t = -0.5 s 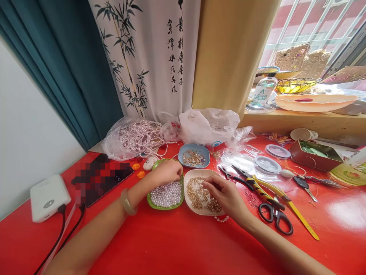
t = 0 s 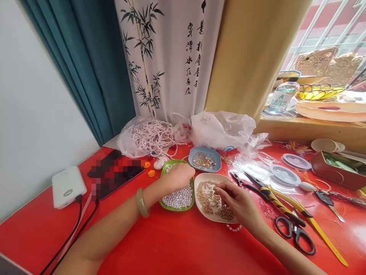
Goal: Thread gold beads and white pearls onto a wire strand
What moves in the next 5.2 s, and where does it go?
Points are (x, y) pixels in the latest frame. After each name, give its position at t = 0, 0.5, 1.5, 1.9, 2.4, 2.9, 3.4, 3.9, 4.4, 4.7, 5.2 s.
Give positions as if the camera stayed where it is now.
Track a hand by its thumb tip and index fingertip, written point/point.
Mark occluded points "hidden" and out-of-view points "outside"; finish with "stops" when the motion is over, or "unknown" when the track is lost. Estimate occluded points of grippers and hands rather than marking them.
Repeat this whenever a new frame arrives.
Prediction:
wire strand of pearls and gold beads: (235, 229) (231, 226) (225, 226) (225, 226) (225, 226) (226, 226) (228, 227) (234, 229) (238, 232) stops
left hand: (186, 177)/(190, 182) (211, 183)/(211, 182) (215, 176)/(214, 174) (215, 176)/(214, 173) (215, 177)/(214, 175) (215, 178)/(214, 175) (215, 177)/(214, 175) (216, 178)/(216, 177) (217, 180)/(216, 178) stops

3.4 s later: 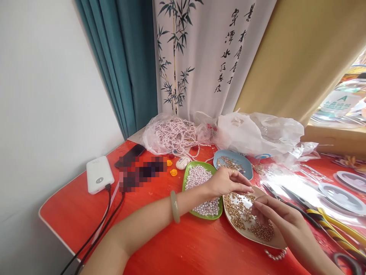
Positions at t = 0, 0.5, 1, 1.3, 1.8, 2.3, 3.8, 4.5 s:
wire strand of pearls and gold beads: (277, 257) (285, 261) (292, 267) (293, 268) (292, 268) (292, 265) (296, 263) (298, 270)
left hand: (258, 191)/(253, 188) (257, 192)/(254, 190) (259, 194)/(255, 191) (258, 195)/(254, 191) (258, 197)/(255, 193) (261, 196)/(256, 196) (234, 217)/(236, 222) (257, 201)/(254, 199)
right hand: (254, 203)/(256, 216) (259, 204)/(261, 217) (261, 207)/(263, 219) (262, 208)/(264, 219) (260, 207)/(263, 219) (260, 203)/(261, 216) (269, 200)/(268, 209) (271, 216)/(275, 224)

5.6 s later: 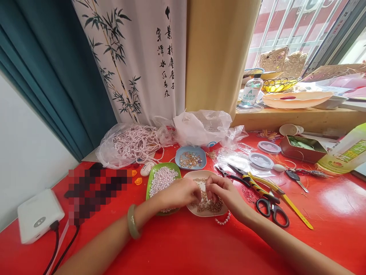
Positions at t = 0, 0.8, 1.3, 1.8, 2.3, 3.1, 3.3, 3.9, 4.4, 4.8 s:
left hand: (197, 199)/(202, 205) (201, 181)/(202, 180) (201, 182)/(202, 180) (201, 183)/(202, 181) (201, 181)/(204, 180) (177, 175)/(177, 172) (178, 176)/(177, 174) (195, 176)/(195, 173) (198, 176)/(198, 175) (199, 177)/(199, 177)
right hand: (210, 190)/(211, 195) (210, 193)/(211, 197) (209, 194)/(211, 199) (209, 194)/(211, 198) (205, 192)/(208, 197) (202, 187)/(203, 193) (202, 188)/(203, 194) stops

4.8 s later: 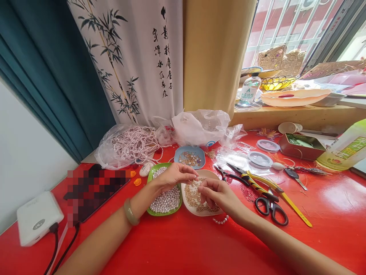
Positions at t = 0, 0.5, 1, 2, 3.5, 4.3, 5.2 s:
wire strand of pearls and gold beads: (222, 222) (221, 220) (220, 220) (216, 208) (221, 224) stops
left hand: (197, 177)/(198, 176) (199, 183)/(198, 177) (199, 180)/(199, 181) (196, 206)/(198, 207) (199, 181)/(199, 178) stops
right hand: (199, 187)/(203, 196) (199, 185)/(202, 195) (199, 186)/(198, 188) (209, 172)/(209, 180) (200, 187)/(204, 195) stops

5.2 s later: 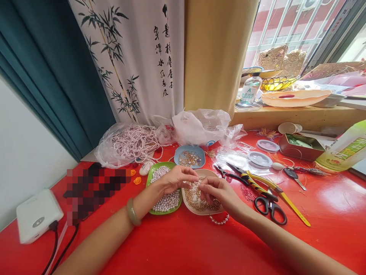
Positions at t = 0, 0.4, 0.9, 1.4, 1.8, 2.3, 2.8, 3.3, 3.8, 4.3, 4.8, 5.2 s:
wire strand of pearls and gold beads: (220, 222) (220, 223) (220, 221) (214, 207) (216, 196) (222, 175) (220, 168) (207, 184) (205, 187) (205, 184) (206, 192) (190, 170)
left hand: (198, 180)/(197, 178) (200, 183)/(198, 181) (199, 179)/(199, 180) (193, 162)/(192, 166) (180, 152)/(177, 155) (171, 148)/(169, 151) (193, 159)/(191, 163) (204, 171)/(204, 171) (202, 167)/(203, 167) (210, 179)/(213, 176) (213, 184)/(212, 186) (177, 146)/(174, 146)
right hand: (199, 185)/(203, 194) (200, 186)/(204, 195) (199, 184)/(200, 191) (204, 192)/(202, 201) (205, 179)/(202, 185) (224, 167)/(219, 172) (224, 166)/(220, 166) (206, 179)/(207, 184) (202, 181)/(200, 186) (212, 179)/(201, 174) (215, 165)/(204, 156) (202, 176)/(194, 182)

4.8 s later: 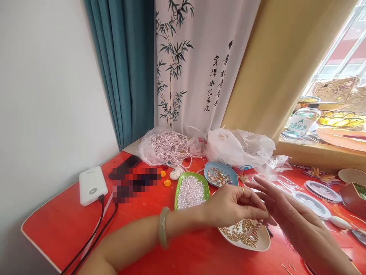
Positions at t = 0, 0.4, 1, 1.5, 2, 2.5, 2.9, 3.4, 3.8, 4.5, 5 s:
wire strand of pearls and gold beads: (257, 222) (234, 191) (233, 188) (231, 186) (232, 185) (233, 187) (236, 186) (235, 187) (235, 188) stops
left hand: (276, 216)/(270, 218) (224, 163)/(220, 163) (220, 162)/(216, 162) (219, 165)/(215, 165) (218, 164)/(213, 165) (216, 163)/(212, 163) (218, 165)/(214, 164) (220, 167)/(215, 166) (221, 169)/(217, 168) (222, 171)/(216, 170) (226, 172)/(219, 171)
right hand: (269, 196)/(251, 182) (244, 203)/(234, 205) (247, 216)/(236, 209) (253, 212)/(238, 206) (251, 207)/(242, 214) (252, 208)/(244, 215) (256, 214)/(260, 225) (256, 214)/(261, 227) (254, 214)/(259, 223) (255, 213)/(257, 220) (253, 211)/(255, 221)

